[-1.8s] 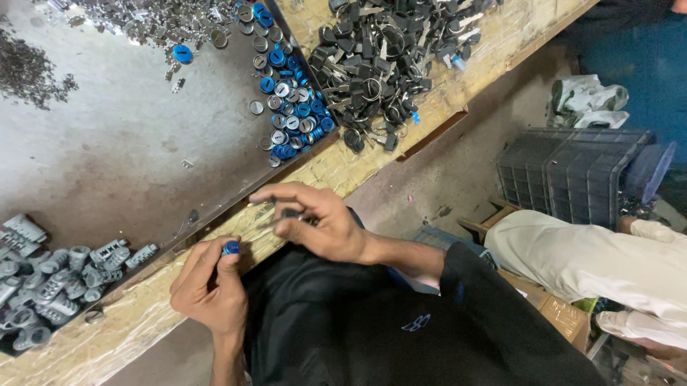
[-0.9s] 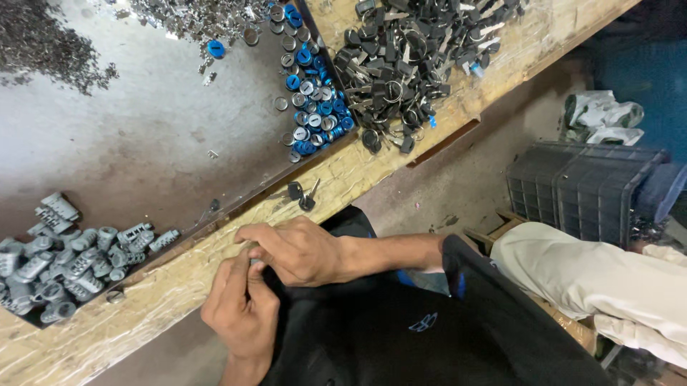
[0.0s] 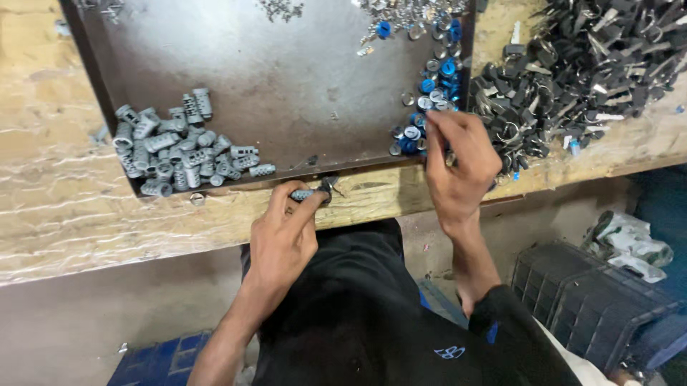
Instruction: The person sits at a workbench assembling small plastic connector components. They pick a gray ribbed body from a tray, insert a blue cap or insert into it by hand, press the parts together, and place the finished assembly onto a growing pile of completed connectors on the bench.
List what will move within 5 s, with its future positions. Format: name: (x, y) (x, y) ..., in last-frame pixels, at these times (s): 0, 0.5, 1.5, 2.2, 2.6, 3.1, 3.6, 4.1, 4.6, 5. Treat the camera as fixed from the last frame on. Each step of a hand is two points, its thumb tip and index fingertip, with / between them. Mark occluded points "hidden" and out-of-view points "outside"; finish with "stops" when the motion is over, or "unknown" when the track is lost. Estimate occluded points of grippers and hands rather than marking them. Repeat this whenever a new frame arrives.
left hand: (311, 211)/(323, 194) (290, 201)/(285, 193) (270, 188)/(266, 182) (261, 188)/(259, 187) (295, 201)/(293, 203) (312, 212)/(305, 209) (292, 209)/(289, 211) (255, 188)/(252, 186) (257, 185)/(258, 185) (287, 201)/(298, 200)
right hand: (429, 127)/(431, 115) (332, 110)/(335, 100) (272, 26)/(253, 8) (246, 35)/(244, 27) (299, 197)/(302, 193) (323, 206)/(325, 200) (309, 207)/(311, 195) (188, 29)/(160, 40) (207, 48)/(208, 47) (296, 205)/(298, 200)

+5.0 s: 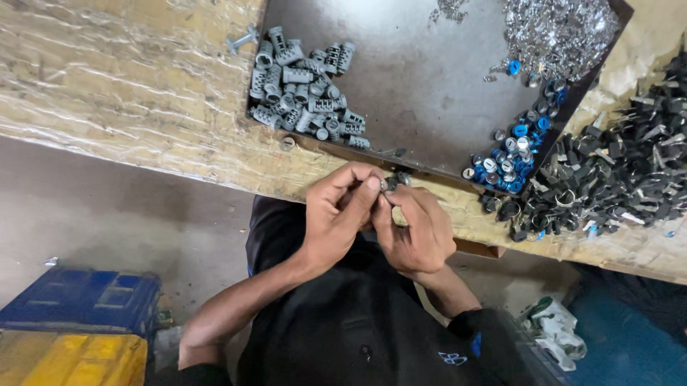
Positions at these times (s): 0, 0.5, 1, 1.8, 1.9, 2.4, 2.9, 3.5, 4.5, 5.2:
gray ribbed lock cylinder: hidden hidden hidden (388, 131) (383, 174) (392, 204) (385, 208) (382, 219) (340, 206) (278, 194)
left hand: (373, 184)/(381, 188) (380, 194)/(386, 192) (367, 191)/(377, 192) (343, 171)/(349, 177) (350, 184)/(357, 192) (377, 198)/(380, 202) (382, 200)/(369, 200) (374, 212)/(359, 211) (340, 192)/(339, 187) (273, 190)/(272, 182)
right hand: (383, 192)/(393, 188) (390, 198)/(405, 193) (376, 199)/(378, 186) (394, 140)/(396, 120) (388, 181)/(391, 162) (392, 208)/(395, 190) (388, 211)/(392, 198) (389, 216)/(391, 206) (335, 212)/(348, 196) (297, 185)/(289, 153)

